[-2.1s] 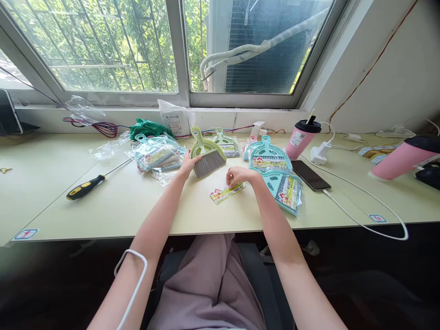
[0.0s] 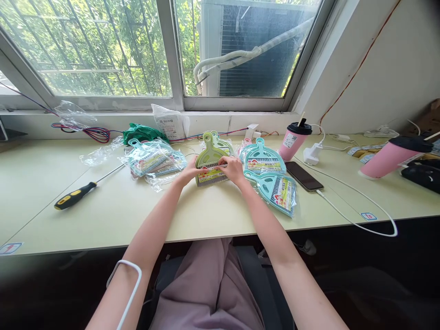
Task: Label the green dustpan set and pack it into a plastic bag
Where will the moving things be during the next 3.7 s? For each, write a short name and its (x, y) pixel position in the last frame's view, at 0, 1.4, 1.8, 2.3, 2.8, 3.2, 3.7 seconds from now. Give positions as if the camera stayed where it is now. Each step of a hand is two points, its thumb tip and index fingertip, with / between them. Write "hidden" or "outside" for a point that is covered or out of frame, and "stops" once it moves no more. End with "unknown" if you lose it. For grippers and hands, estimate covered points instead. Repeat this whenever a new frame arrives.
green dustpan and brush set: (212, 160) (219, 147) (222, 146) (217, 153) (207, 164) (209, 162) (204, 160)
colorful paper label: (212, 172) (221, 153) (224, 152) (220, 157) (212, 167) (214, 164) (206, 163)
clear plastic bag: (163, 179) (163, 179) (176, 167) (181, 163) (177, 154) (179, 152) (182, 137)
left hand: (210, 170)/(206, 158) (175, 151)/(168, 145) (192, 170)/(200, 167) (186, 162)/(187, 161) (170, 152)/(171, 148) (180, 149)/(179, 149) (198, 151)/(198, 148)
right hand: (216, 164)/(218, 166) (222, 154)/(225, 154) (225, 153)/(229, 152) (222, 158)/(225, 156) (215, 166)/(216, 163) (216, 164)/(218, 162) (208, 165)/(209, 163)

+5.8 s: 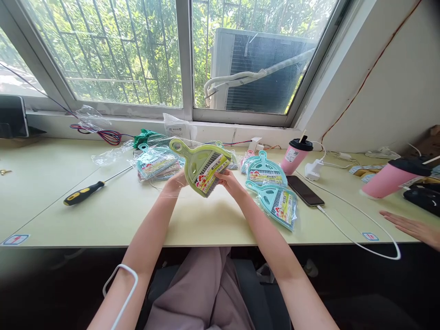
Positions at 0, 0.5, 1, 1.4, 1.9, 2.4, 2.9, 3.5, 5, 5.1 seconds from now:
green dustpan and brush set: (204, 167) (200, 171) (208, 162) (222, 156) (222, 155) (228, 154) (211, 166) (210, 167) (226, 153) (226, 152)
colorful paper label: (210, 173) (208, 177) (215, 168) (225, 164) (224, 162) (229, 161) (214, 171) (213, 172) (227, 161) (227, 161)
clear plastic bag: (194, 165) (192, 166) (202, 153) (219, 148) (219, 148) (226, 148) (208, 160) (208, 161) (225, 146) (225, 146)
right hand: (214, 173)/(212, 171) (212, 177)/(209, 174) (215, 170)/(215, 168) (225, 165)/(227, 164) (234, 161)/(229, 160) (238, 160)/(237, 159) (217, 167)/(216, 169) (217, 167)/(215, 170) (238, 160)/(236, 157) (238, 160)/(237, 157)

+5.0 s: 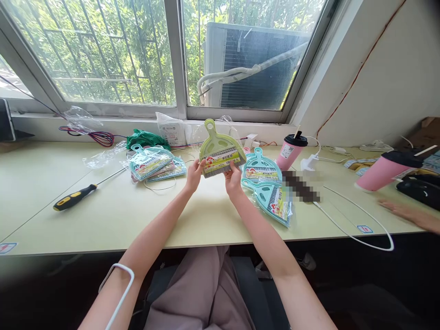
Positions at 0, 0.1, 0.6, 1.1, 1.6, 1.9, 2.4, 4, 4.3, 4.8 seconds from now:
green dustpan and brush set: (220, 151) (221, 151) (234, 147) (232, 148) (226, 149) (227, 150) (227, 149) (205, 159) (217, 156) (217, 158)
colorful paper label: (221, 159) (222, 159) (234, 153) (231, 154) (227, 156) (227, 156) (228, 155) (208, 167) (220, 163) (221, 165)
clear plastic bag: (219, 145) (219, 144) (231, 141) (230, 142) (224, 145) (225, 145) (225, 145) (203, 157) (215, 154) (216, 156)
left hand: (206, 158)/(206, 156) (206, 158)/(209, 161) (215, 164)/(217, 167) (217, 167)/(216, 171) (210, 160)/(209, 159) (213, 165)/(210, 160) (209, 167)/(210, 168) unknown
right hand: (232, 158)/(231, 155) (233, 158)/(231, 155) (242, 157)/(241, 153) (242, 158)/(241, 154) (238, 157)/(236, 153) (238, 157)/(237, 153) (238, 158)/(238, 153) (218, 164)/(218, 162) (228, 161)/(228, 158) (231, 163)/(229, 161)

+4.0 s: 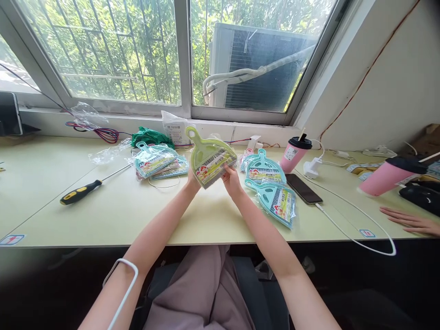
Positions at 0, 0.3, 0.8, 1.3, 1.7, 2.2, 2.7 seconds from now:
green dustpan and brush set: (210, 159) (222, 156) (222, 158) (221, 158) (203, 153) (202, 161) (210, 159)
colorful paper label: (213, 166) (224, 163) (225, 165) (224, 164) (205, 159) (204, 166) (212, 164)
clear plastic bag: (208, 156) (220, 154) (221, 156) (221, 157) (205, 156) (202, 165) (210, 162)
right hand: (223, 163)/(223, 162) (232, 161)/(233, 158) (235, 163)/(233, 161) (232, 163)/(231, 162) (233, 161)/(231, 157) (223, 166)/(222, 160) (229, 159)/(230, 162)

